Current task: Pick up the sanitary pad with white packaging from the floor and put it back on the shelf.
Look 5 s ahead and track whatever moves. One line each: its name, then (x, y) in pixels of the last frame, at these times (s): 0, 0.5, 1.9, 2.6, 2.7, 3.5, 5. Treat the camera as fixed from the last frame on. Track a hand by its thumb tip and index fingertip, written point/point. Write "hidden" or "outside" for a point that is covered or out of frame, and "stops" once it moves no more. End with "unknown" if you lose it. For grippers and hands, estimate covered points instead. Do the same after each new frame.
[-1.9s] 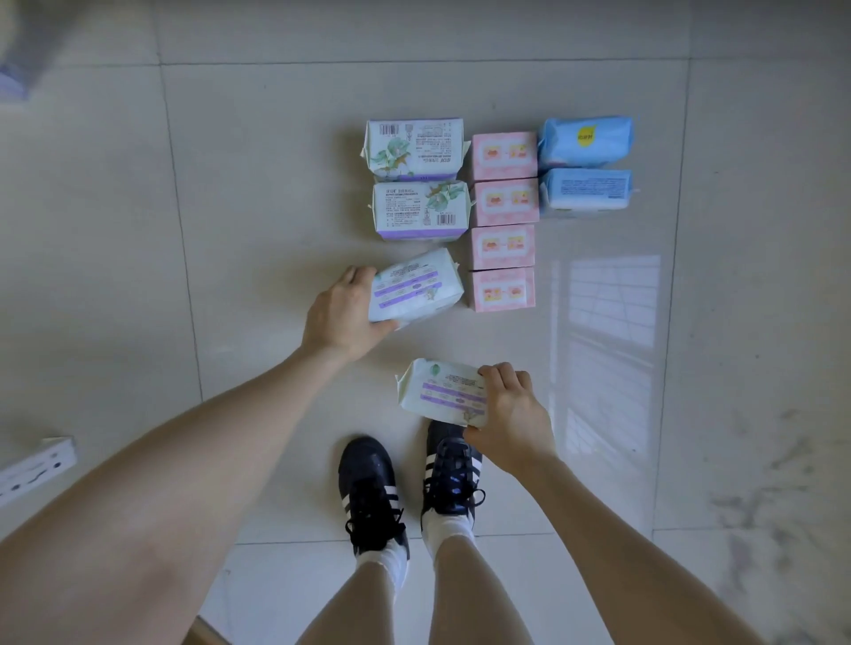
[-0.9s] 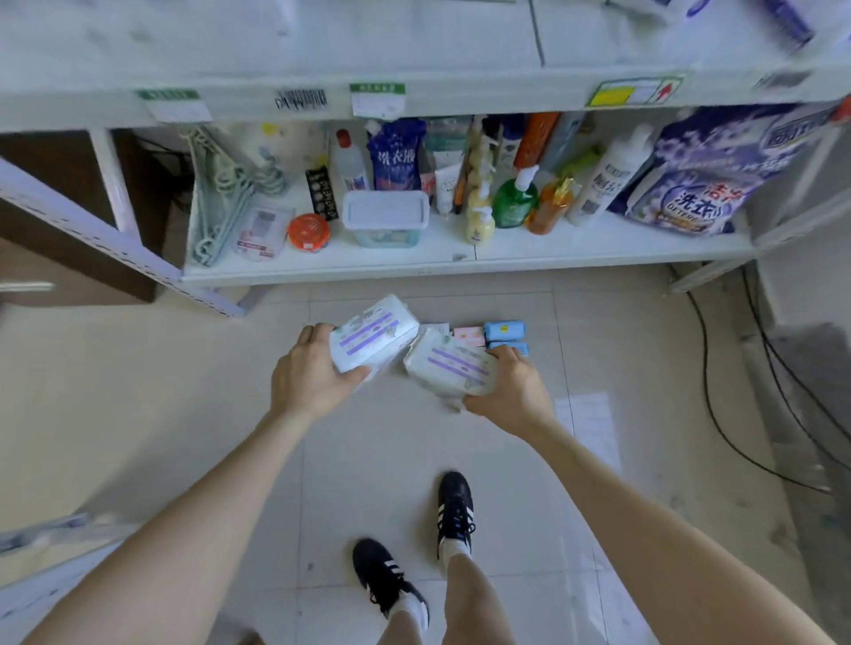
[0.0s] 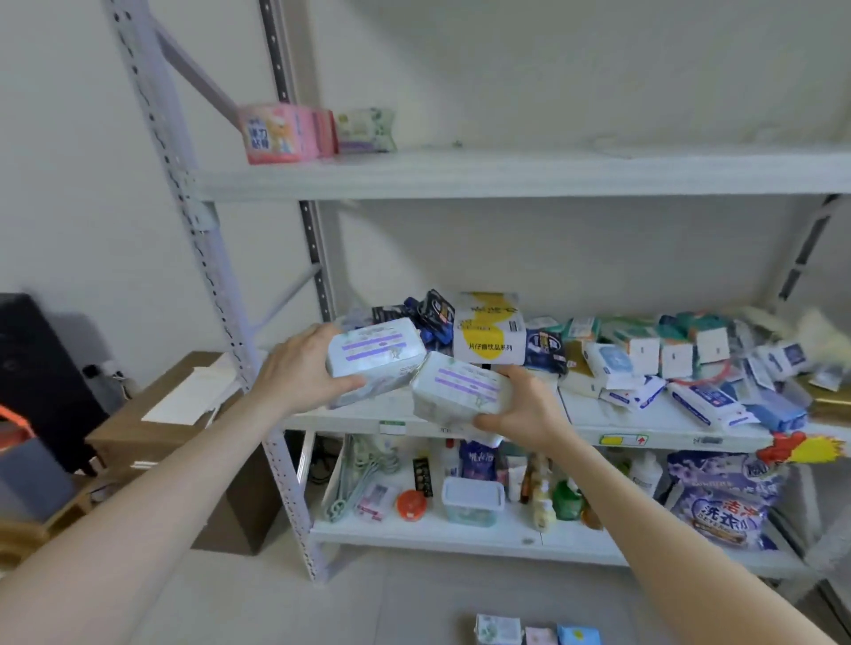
white pad pack with purple stripes: (376, 358) (334, 205) (357, 99) (363, 136) (362, 136) hidden hidden
white pad pack with purple stripes: (460, 396) (433, 255) (407, 108) (406, 131) (405, 132) (353, 136) (353, 137)
left hand: (368, 376)/(345, 334) (322, 224)/(298, 175) (340, 97)/(340, 76) (352, 125)/(350, 116) (350, 126)/(348, 117) (332, 125)/(340, 115) (320, 128)/(317, 105)
right hand: (472, 417)/(488, 374) (445, 277)/(465, 236) (423, 117)/(425, 91) (420, 131)/(420, 117) (420, 131)/(419, 118) (372, 126)/(379, 109) (356, 129)/(374, 111)

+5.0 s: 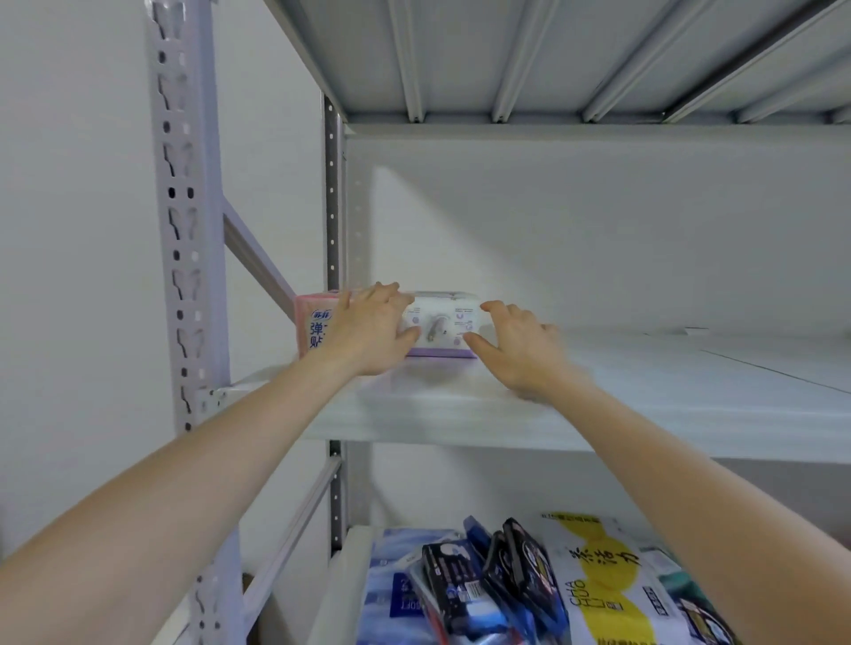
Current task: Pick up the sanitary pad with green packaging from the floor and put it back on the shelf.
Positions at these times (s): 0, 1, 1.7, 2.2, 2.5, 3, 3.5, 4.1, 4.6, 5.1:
left hand: (418, 325)/(409, 292) outside unknown
right hand: (469, 329)/(487, 304) outside unknown

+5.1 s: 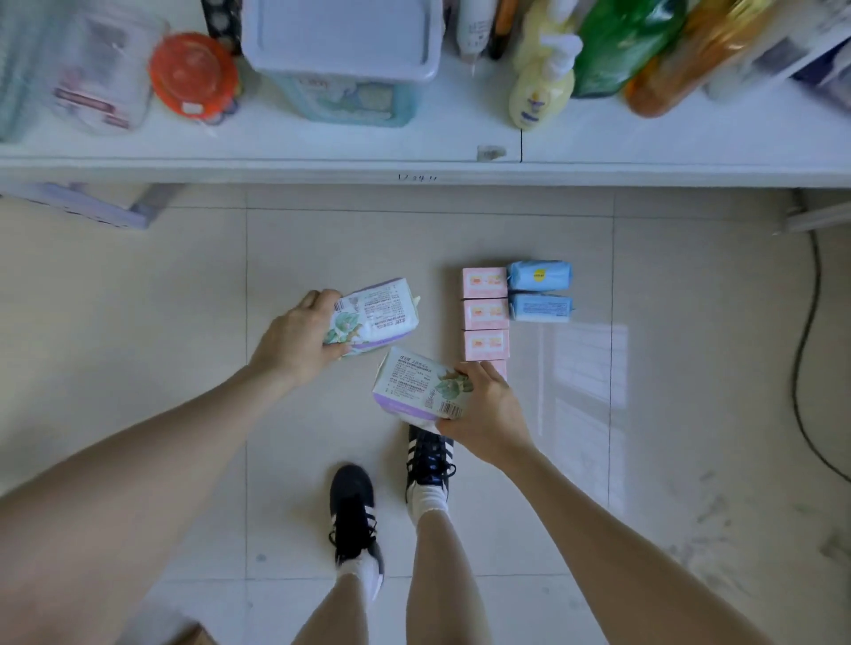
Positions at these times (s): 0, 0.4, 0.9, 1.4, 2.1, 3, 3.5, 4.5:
green leaf-print pad pack: (374, 317) (315, 399) hidden hidden hidden hidden hidden hidden
green leaf-print pad pack: (422, 390) (415, 484) hidden hidden hidden hidden hidden hidden
left hand: (349, 344)/(337, 302) (284, 435)/(266, 362) unknown
right hand: (440, 420)/(453, 372) (437, 531)/(463, 462) unknown

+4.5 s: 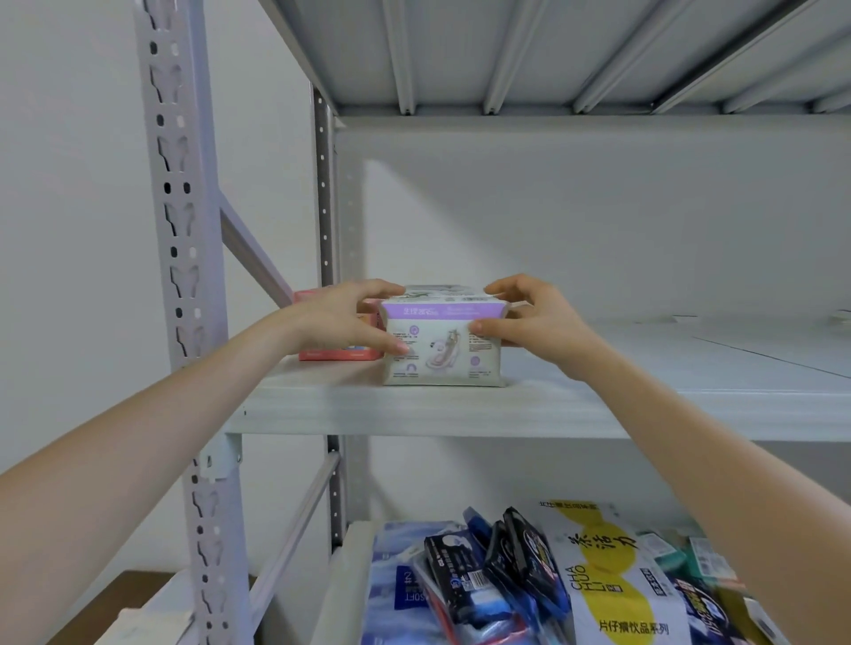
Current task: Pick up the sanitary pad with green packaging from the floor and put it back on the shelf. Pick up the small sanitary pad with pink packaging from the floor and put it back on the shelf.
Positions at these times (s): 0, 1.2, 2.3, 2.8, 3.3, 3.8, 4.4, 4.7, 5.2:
left hand: (408, 353)/(410, 292) (400, 364)/(370, 322) outside unknown
right hand: (471, 328)/(485, 296) (477, 356)/(502, 312) outside unknown

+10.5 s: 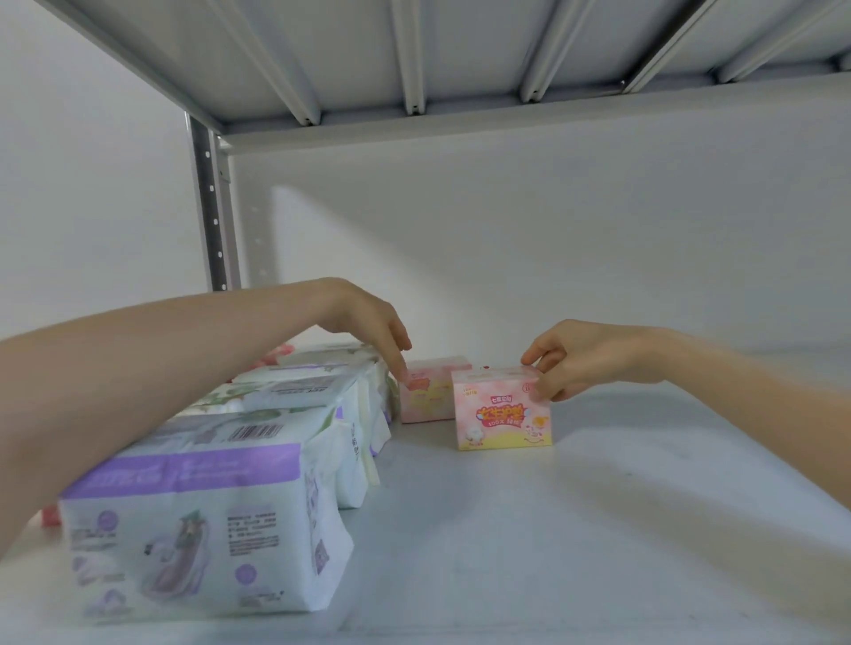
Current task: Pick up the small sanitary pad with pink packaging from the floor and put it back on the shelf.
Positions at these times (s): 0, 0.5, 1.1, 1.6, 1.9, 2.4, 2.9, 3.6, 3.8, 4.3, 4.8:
small pink pad pack: (431, 390) (440, 364) hidden hidden hidden hidden hidden hidden hidden hidden hidden
small pink pad pack: (503, 408) (447, 408) (435, 402) (431, 402) (431, 402) (431, 402) (431, 402) (431, 402) hidden hidden hidden
left hand: (408, 378)/(407, 348) (415, 395)/(413, 367) (408, 392)/(411, 368) (419, 344)/(405, 340) (391, 313)/(372, 282) (397, 445)/(343, 336) unknown
right hand: (530, 397)/(524, 365) (464, 395)/(477, 348) (454, 399)/(459, 365) (451, 384)/(467, 344) (462, 362)/(487, 320) (527, 463)/(541, 374) unknown

